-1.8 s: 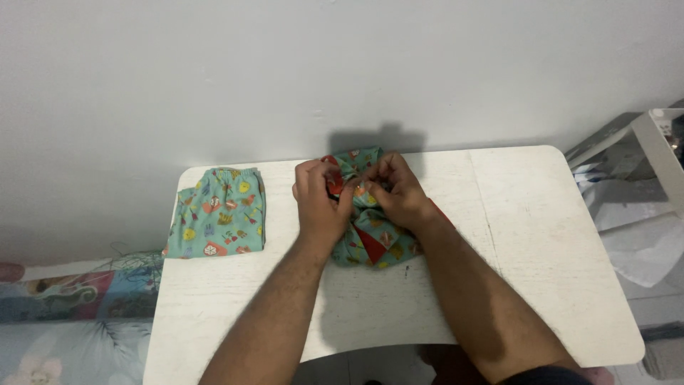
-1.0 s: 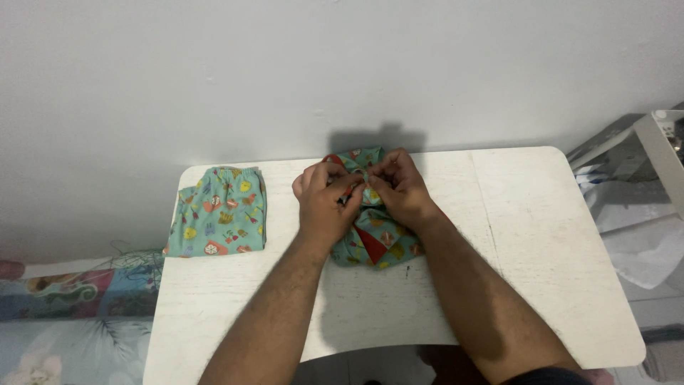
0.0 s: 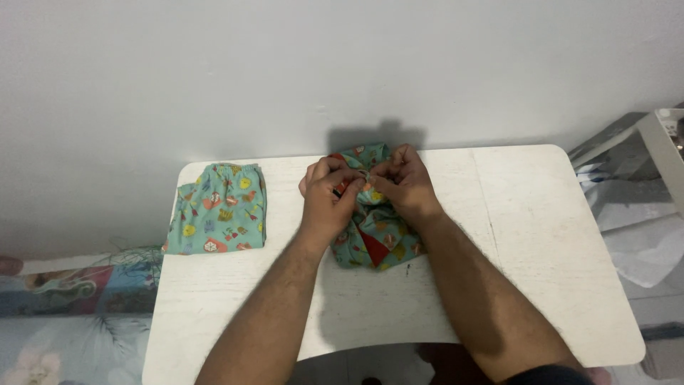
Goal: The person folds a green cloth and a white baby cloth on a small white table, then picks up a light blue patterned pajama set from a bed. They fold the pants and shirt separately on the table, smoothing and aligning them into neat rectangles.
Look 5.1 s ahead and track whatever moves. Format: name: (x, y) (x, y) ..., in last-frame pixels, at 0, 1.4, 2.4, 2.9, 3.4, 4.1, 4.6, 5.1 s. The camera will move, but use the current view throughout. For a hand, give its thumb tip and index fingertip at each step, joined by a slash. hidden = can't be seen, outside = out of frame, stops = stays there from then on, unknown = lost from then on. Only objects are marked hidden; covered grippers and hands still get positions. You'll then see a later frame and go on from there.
left hand: (364, 182)/(362, 179) (366, 195)/(368, 192) (363, 190)/(365, 184) (362, 193)/(368, 188) (360, 188)/(363, 182) (358, 185)/(359, 181) (361, 189)/(362, 184) (361, 186)/(365, 181)
right hand: (370, 177)/(393, 163) (383, 163)/(377, 167) (367, 184)/(365, 177) (363, 186)/(363, 175) (371, 179)/(370, 179) (368, 180)/(367, 173) (368, 176)/(367, 166) (369, 174)/(366, 170)

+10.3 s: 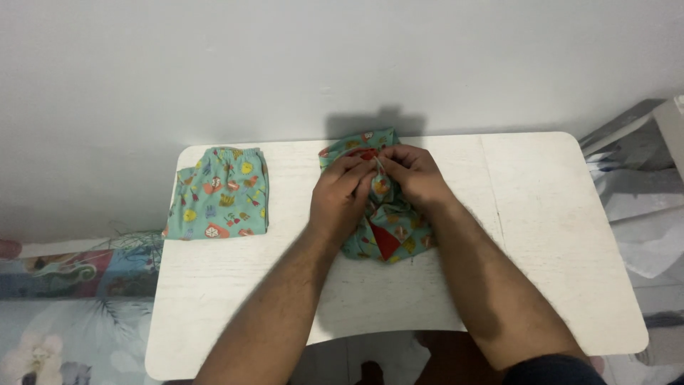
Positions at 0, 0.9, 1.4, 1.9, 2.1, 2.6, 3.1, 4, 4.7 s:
green patterned pajama shirt with red trim: (383, 200) (378, 200) (377, 200) (378, 199) (377, 199) (380, 204) (378, 198) (398, 218) outside
left hand: (373, 170)/(374, 161) (360, 163)/(352, 159) (362, 161)/(351, 152) (367, 166)/(357, 157) (364, 166)/(352, 158) (371, 169)/(367, 158) (367, 165)/(358, 154) (311, 174)/(322, 159) (265, 304)/(192, 344)
right hand: (379, 157)/(374, 160) (372, 158)/(374, 156) (373, 159)/(374, 158) (371, 162)/(372, 159) (371, 161)/(369, 156) (374, 156)/(368, 156) (376, 157)/(371, 159) (486, 170)/(490, 164) outside

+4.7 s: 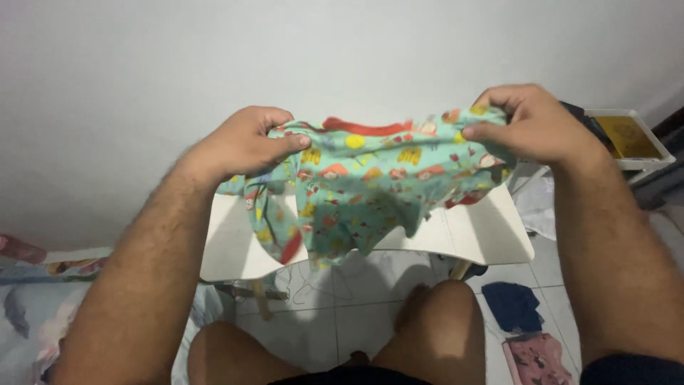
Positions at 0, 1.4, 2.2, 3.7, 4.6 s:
green patterned pajama shirt with red trim: (379, 182) (386, 124) (416, 228) (391, 201) (373, 197)
left hand: (307, 139)/(281, 148) (256, 117)/(262, 126) (395, 238)/(384, 169) (273, 194)/(266, 197) (368, 220)/(357, 187)
right hand: (467, 129)/(475, 129) (534, 86)/(524, 81) (419, 159)/(413, 179) (516, 163)/(496, 167) (397, 192)/(408, 168)

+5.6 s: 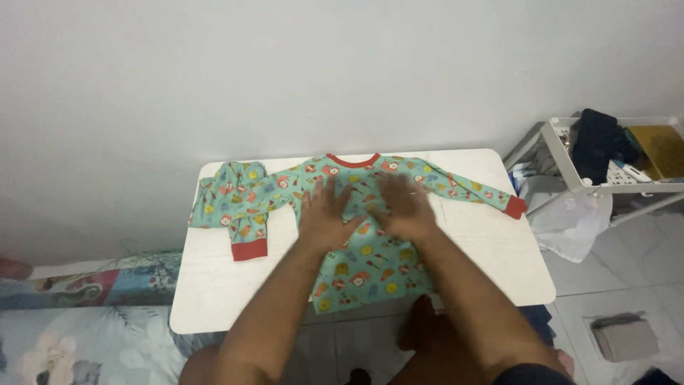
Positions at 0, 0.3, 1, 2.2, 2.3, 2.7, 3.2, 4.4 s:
left hand: (364, 217)/(348, 184) (354, 269)/(342, 224) (365, 261)/(352, 226) (368, 278)/(358, 228) (370, 285)/(359, 231) (365, 304)/(365, 242) (360, 227)/(342, 196) (353, 221)/(337, 190)
right hand: (370, 210)/(379, 178) (400, 227)/(412, 191) (406, 232)/(404, 213) (410, 235)/(426, 214) (402, 238)/(415, 208) (413, 191)/(413, 175) (364, 210)/(372, 183) (365, 211)/(372, 185)

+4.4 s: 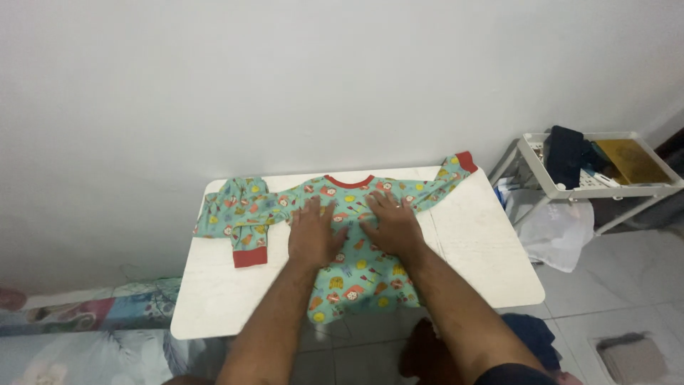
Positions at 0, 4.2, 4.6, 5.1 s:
right hand: (360, 223)/(366, 199) (359, 216)/(367, 194) (366, 214)/(372, 190) (362, 211)/(383, 183)

